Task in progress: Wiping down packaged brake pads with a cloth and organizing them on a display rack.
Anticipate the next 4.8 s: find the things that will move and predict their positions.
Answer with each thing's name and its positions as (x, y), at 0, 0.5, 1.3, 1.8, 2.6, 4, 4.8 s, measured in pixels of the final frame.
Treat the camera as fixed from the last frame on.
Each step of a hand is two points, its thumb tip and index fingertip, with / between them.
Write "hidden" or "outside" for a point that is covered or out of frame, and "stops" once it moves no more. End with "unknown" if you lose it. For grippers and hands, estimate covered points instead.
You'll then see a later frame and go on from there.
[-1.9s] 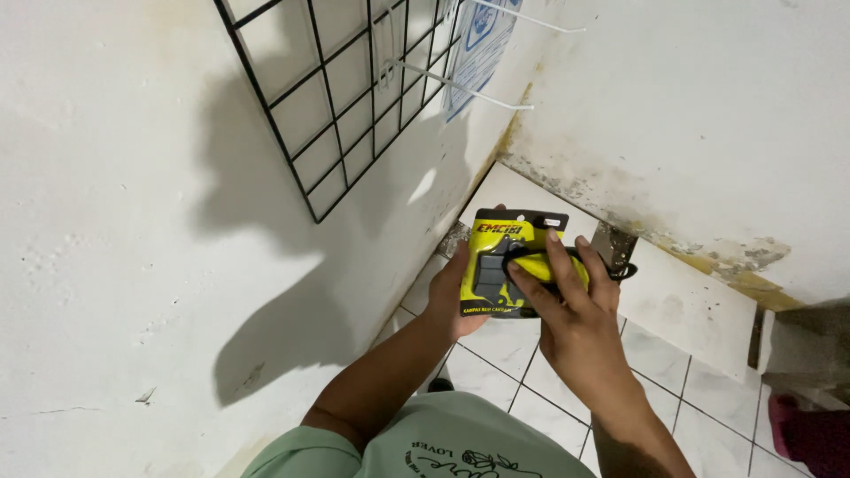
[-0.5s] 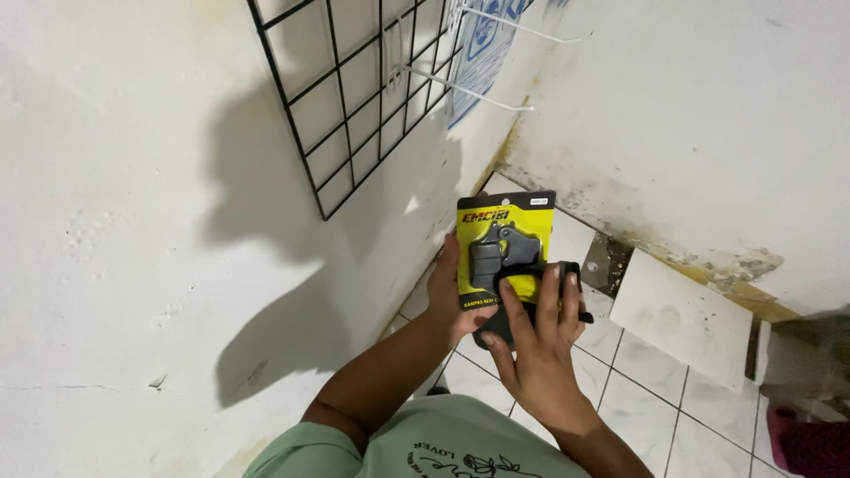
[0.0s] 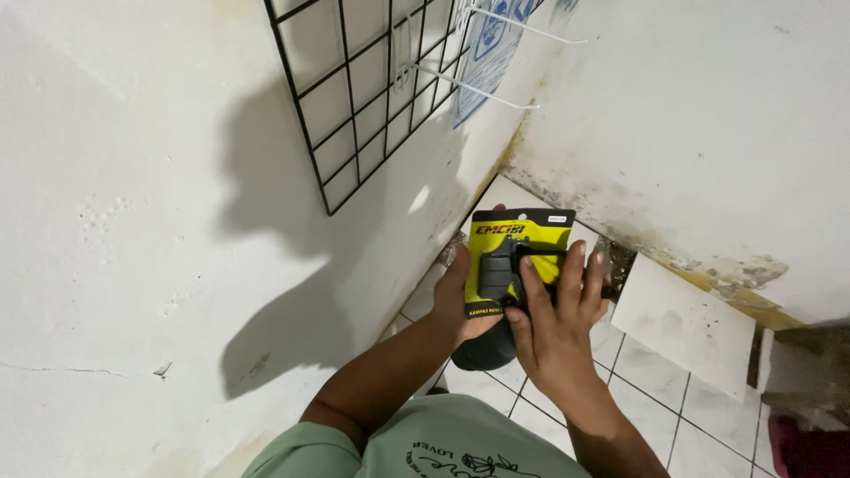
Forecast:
yellow EMCIBI brake pad pack: (517, 262) (516, 261) (507, 242) (499, 220) (501, 223) (474, 252) (527, 249)
yellow and grey cloth: (521, 292) (537, 294) (525, 319) (538, 285) (513, 290) (539, 82) (553, 3)
left hand: (458, 246)/(504, 212) (455, 231)/(510, 220) (453, 225)/(492, 195) (448, 212)/(485, 199) (454, 206)/(489, 208) (428, 227)/(466, 200) (489, 252)/(506, 202)
right hand: (511, 306)/(524, 261) (539, 285)/(535, 246) (525, 311)/(546, 264) (498, 316)/(517, 273) (526, 295)/(508, 273) (565, 135)/(550, 130) (538, 289)/(531, 278)

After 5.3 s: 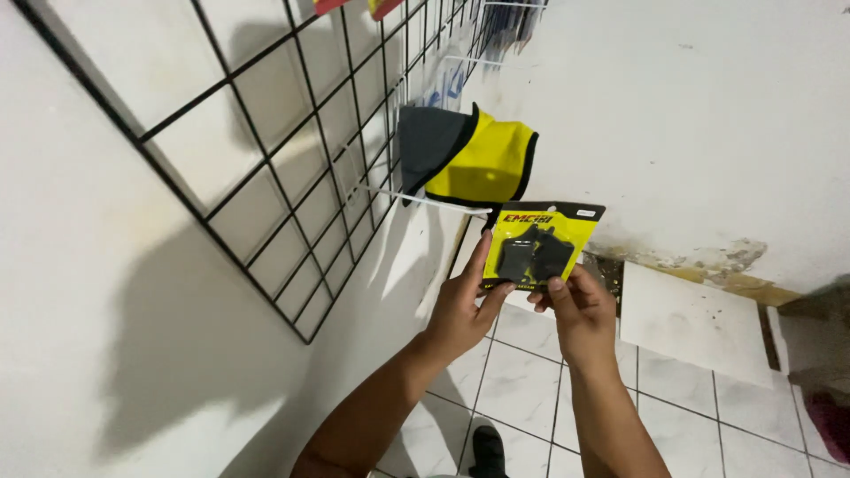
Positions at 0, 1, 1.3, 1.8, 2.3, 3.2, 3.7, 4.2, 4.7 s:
yellow EMCIBI brake pad pack: (537, 247) (592, 52) (574, 2) outside outside outside outside outside outside
left hand: (507, 286)/(486, 231) (565, 103)/(548, 45) (554, 52)/outside outside outside outside outside outside outside
right hand: (557, 278)/(550, 267) (603, 87)/(592, 82) (583, 42)/(570, 41) outside outside outside outside outside outside

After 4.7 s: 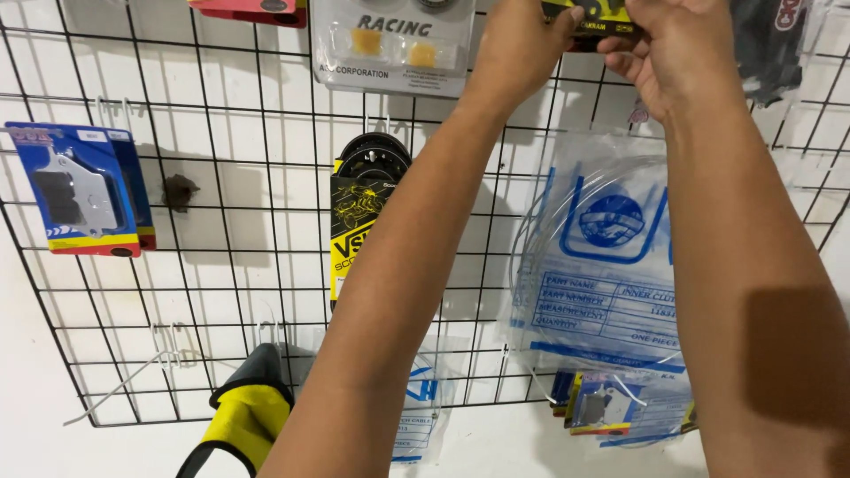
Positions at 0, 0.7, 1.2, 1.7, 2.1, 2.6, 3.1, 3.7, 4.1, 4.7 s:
yellow EMCIBI brake pad pack: (591, 15) (576, 64) hidden hidden hidden hidden hidden hidden hidden hidden
yellow EMCIBI brake pad pack: (689, 416) (689, 416) (689, 416) (689, 416) (689, 416) (676, 362) (729, 388) outside outside outside
left hand: (573, 16)/(555, 11) (546, 74)/(549, 71) (487, 146)/(507, 149) unknown
right hand: outside (624, 61)/(607, 65) (669, 136)/(638, 129) outside (712, 445)/(715, 427) (732, 401)/(719, 388) (838, 452)/(830, 442) outside outside outside

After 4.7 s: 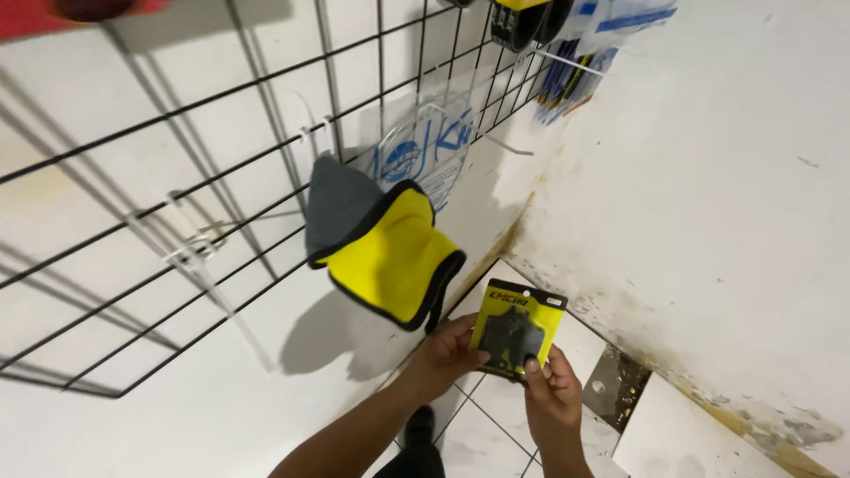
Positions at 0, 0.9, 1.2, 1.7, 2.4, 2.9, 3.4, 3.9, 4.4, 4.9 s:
yellow and grey cloth: (381, 246) (381, 246) (381, 246) (449, 267) outside (387, 477) (415, 437) (418, 408) (427, 389) (423, 381)
yellow EMCIBI brake pad pack: (515, 331) outside outside outside outside outside outside outside outside (355, 428)
left hand: (484, 358)/(495, 318) (424, 474)/(447, 423) outside/(402, 445) outside/(364, 417) (327, 469)/(341, 400) (347, 391)/(395, 399) (368, 371)/(414, 380) (394, 345)/(429, 363) (395, 328)/(427, 340) (390, 308)/(434, 306)
right hand: (529, 363)/(526, 335) outside/(488, 453) outside/(441, 475) (470, 358)/(485, 334) outside outside (365, 467)/(395, 425) (371, 435)/(397, 405) (377, 414)/(402, 382) (380, 398)/(401, 363)

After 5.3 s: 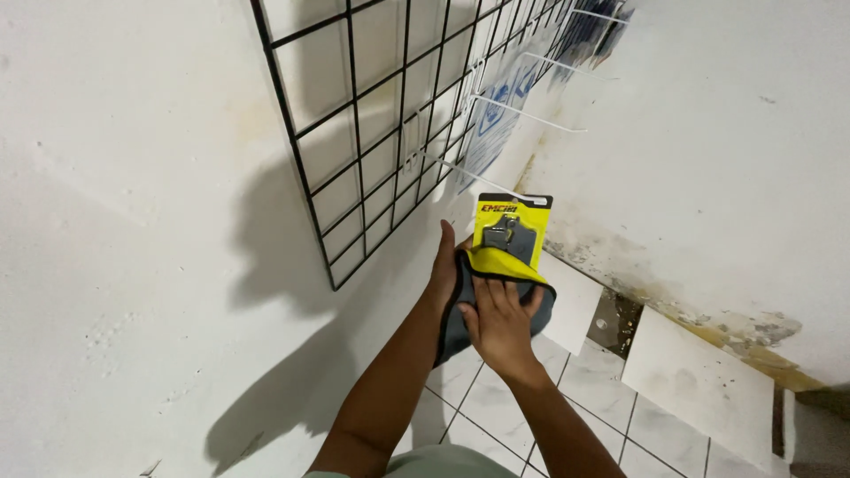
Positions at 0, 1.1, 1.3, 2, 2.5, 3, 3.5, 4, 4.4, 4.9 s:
yellow and grey cloth: (494, 288) (490, 317) (499, 310) (506, 309) (510, 317) (514, 306) (511, 297) (503, 294) (503, 299) (497, 314)
yellow EMCIBI brake pad pack: (510, 235) (513, 244) (516, 244) (517, 247) (516, 254) (523, 255) (520, 245) (529, 247) (525, 245) (512, 244)
left hand: (446, 221)/(487, 226) (475, 236)/(491, 238) (477, 235)/(499, 242) (480, 245)/(499, 246) (475, 257)/(496, 252) (479, 261)/(495, 247) (475, 251)/(498, 258) (466, 245)/(513, 261) (455, 246)/(509, 269) (475, 250)/(497, 252)
right hand: (463, 302)/(475, 268) (484, 321)/(485, 291) (476, 328)/(482, 293) (491, 333)/(504, 299) (499, 345)/(512, 309) (504, 338)/(517, 302) (499, 326)/(514, 290) (464, 336)/(483, 294) (451, 324)/(484, 275) (495, 334)/(501, 302)

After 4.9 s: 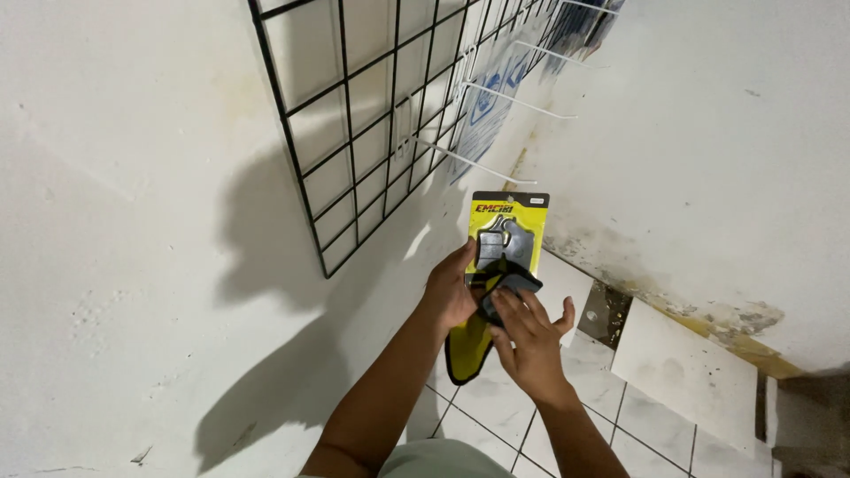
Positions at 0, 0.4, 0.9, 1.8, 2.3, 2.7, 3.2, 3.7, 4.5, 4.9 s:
yellow and grey cloth: (491, 308) (500, 307) (500, 313) (494, 329) (546, 310) (531, 316) (526, 315) (553, 299) (539, 308) (522, 318)
yellow EMCIBI brake pad pack: (506, 238) (514, 235) (513, 240) (495, 232) (509, 244) (518, 251) (510, 245) (525, 267) (525, 269) (514, 259)
left hand: (469, 244)/(491, 247) (470, 237)/(499, 243) (471, 239)/(502, 247) (447, 231)/(486, 234) (458, 243)/(494, 239) (468, 254)/(502, 249) (457, 244)/(495, 247) (472, 258)/(513, 258) (474, 270)/(508, 260) (465, 260)/(495, 254)
right hand: (489, 328)/(495, 297) (487, 320)/(487, 296) (500, 316)/(497, 298) (512, 307)/(510, 289) (596, 297)/(591, 280) (521, 334)/(541, 292) (521, 326)/(536, 288) (541, 308)/(555, 276) (524, 311)/(541, 277) (510, 331)/(520, 298)

